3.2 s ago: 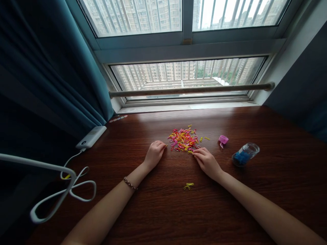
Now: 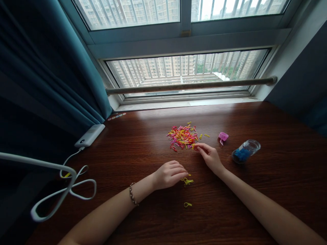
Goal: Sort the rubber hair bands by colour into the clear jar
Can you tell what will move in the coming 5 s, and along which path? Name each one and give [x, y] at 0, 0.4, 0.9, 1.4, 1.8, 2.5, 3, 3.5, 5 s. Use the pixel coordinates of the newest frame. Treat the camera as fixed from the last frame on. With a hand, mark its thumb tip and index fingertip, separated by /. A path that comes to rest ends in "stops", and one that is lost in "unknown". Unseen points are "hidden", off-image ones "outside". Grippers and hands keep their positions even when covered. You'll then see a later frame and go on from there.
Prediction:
yellow rubber hair band: [193, 146] [195, 151] [182, 199] stops
left hand: [183, 178]/[189, 178] [183, 179]/[188, 174] [181, 151]/[185, 145] [179, 150]/[182, 148] [177, 147]/[179, 146] [174, 144]/[175, 144] [176, 147]/[177, 147] [180, 154]/[183, 154] [184, 159]/[185, 158]
right hand: [198, 148]/[194, 146] [196, 153]/[196, 150] [188, 160]/[184, 157] [190, 157]/[186, 151] [192, 155]/[187, 149] [195, 154]/[190, 153] [189, 163]/[184, 162] [187, 153]/[183, 147] [195, 148]/[190, 144]

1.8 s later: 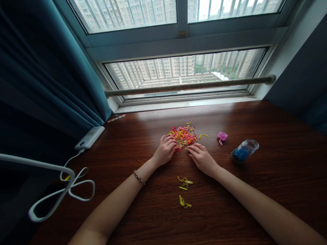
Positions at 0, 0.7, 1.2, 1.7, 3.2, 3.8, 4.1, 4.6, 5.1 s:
left hand: [177, 148]/[178, 147] [173, 145]/[174, 144] [175, 148]/[176, 148] [179, 155]/[182, 155] [183, 160]/[184, 159] [184, 156]/[187, 146] [183, 156]/[185, 146] [183, 155]/[185, 145] [172, 144]/[173, 143]
right hand: [191, 155]/[186, 150] [194, 155]/[189, 154] [188, 164]/[183, 163] [186, 153]/[182, 148] [194, 148]/[189, 144] [194, 149]/[189, 143] [198, 144]/[192, 140] [199, 143]/[196, 138] [201, 141]/[202, 138]

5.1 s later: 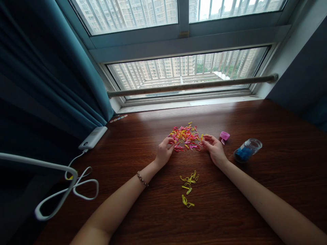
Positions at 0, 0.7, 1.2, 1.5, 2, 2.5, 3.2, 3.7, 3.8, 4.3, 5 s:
yellow rubber hair band: [202, 138] [201, 139] [202, 139] [192, 158] [192, 223] stops
yellow rubber hair band: hidden hidden hidden hidden hidden hidden hidden [182, 148] [187, 157] [203, 186] [203, 186]
left hand: [175, 144]/[175, 143] [176, 145]/[176, 144] [177, 145]/[177, 144] [177, 145]/[178, 144] [189, 167]/[191, 167] [178, 147]/[182, 142] [179, 149]/[183, 145] [180, 154]/[184, 153] [184, 161]/[188, 161] [187, 164]/[191, 160] [181, 150]/[183, 146]
right hand: [203, 141]/[204, 138] [202, 142]/[204, 141] [205, 139]/[204, 137] [195, 155]/[193, 155] [191, 156]/[186, 147] [193, 153]/[191, 153] [195, 151]/[192, 155] [199, 147]/[195, 152] [206, 140]/[200, 144] [201, 145]/[199, 152] [202, 143]/[201, 141]

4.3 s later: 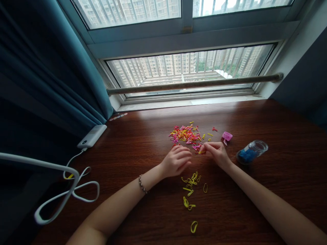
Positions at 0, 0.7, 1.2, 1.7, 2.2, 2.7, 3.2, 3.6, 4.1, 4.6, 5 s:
yellow rubber hair band: hidden hidden hidden hidden hidden hidden hidden hidden hidden [169, 138] [186, 163]
left hand: [189, 166]/[193, 161] [182, 151]/[184, 146] [189, 170]/[194, 170] [192, 180]/[194, 178] [171, 140]/[173, 135] [170, 139]/[173, 137] [169, 138]/[170, 139] [169, 137]/[171, 136] [170, 139]/[173, 139] [167, 139]/[168, 138] [184, 157]/[187, 152]
right hand: [204, 146]/[202, 153] [204, 144]/[203, 141] [210, 142]/[206, 141] [203, 144]/[201, 144] [197, 154]/[192, 151] [203, 143]/[200, 140] [192, 167]/[193, 176] [207, 141]/[209, 134] [205, 143]/[201, 145] [201, 145]/[197, 145] [200, 146]/[198, 139]

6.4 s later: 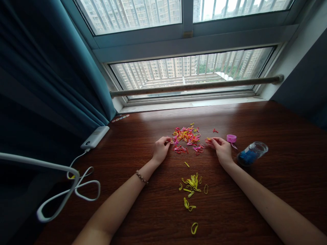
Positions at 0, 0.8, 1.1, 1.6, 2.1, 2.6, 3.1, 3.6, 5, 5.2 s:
yellow rubber hair band: [172, 142] [170, 140] [170, 139] [189, 169] [192, 161] [192, 161] [192, 161] [192, 161] hidden hidden
yellow rubber hair band: [208, 140] [206, 140] [191, 171] hidden hidden hidden hidden hidden hidden hidden
left hand: [171, 142]/[172, 140] [169, 139]/[170, 138] [170, 140]/[170, 139] [188, 168]/[187, 168] [184, 161]/[187, 160] [174, 142]/[177, 137] [171, 141]/[173, 140] [168, 138]/[169, 135] [172, 143]/[177, 140] [171, 142]/[174, 140]
right hand: [212, 139]/[211, 139] [209, 140]/[207, 139] [196, 170]/[192, 168] [201, 146]/[198, 143] [201, 146]/[198, 142] [205, 145]/[200, 142] [198, 154]/[198, 161] [197, 153]/[197, 162] [200, 139]/[196, 141] [200, 134]/[196, 137]

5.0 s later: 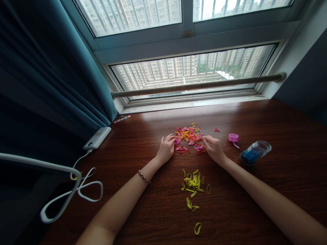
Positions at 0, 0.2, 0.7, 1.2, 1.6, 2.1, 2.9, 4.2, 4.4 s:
left hand: [173, 143]/[178, 140] [173, 142]/[176, 140] [174, 142]/[176, 141] [176, 143]/[177, 142] [176, 144]/[178, 143] [176, 144]/[178, 143] [177, 145]/[179, 144] [177, 146]/[179, 144] [182, 150]/[184, 149]

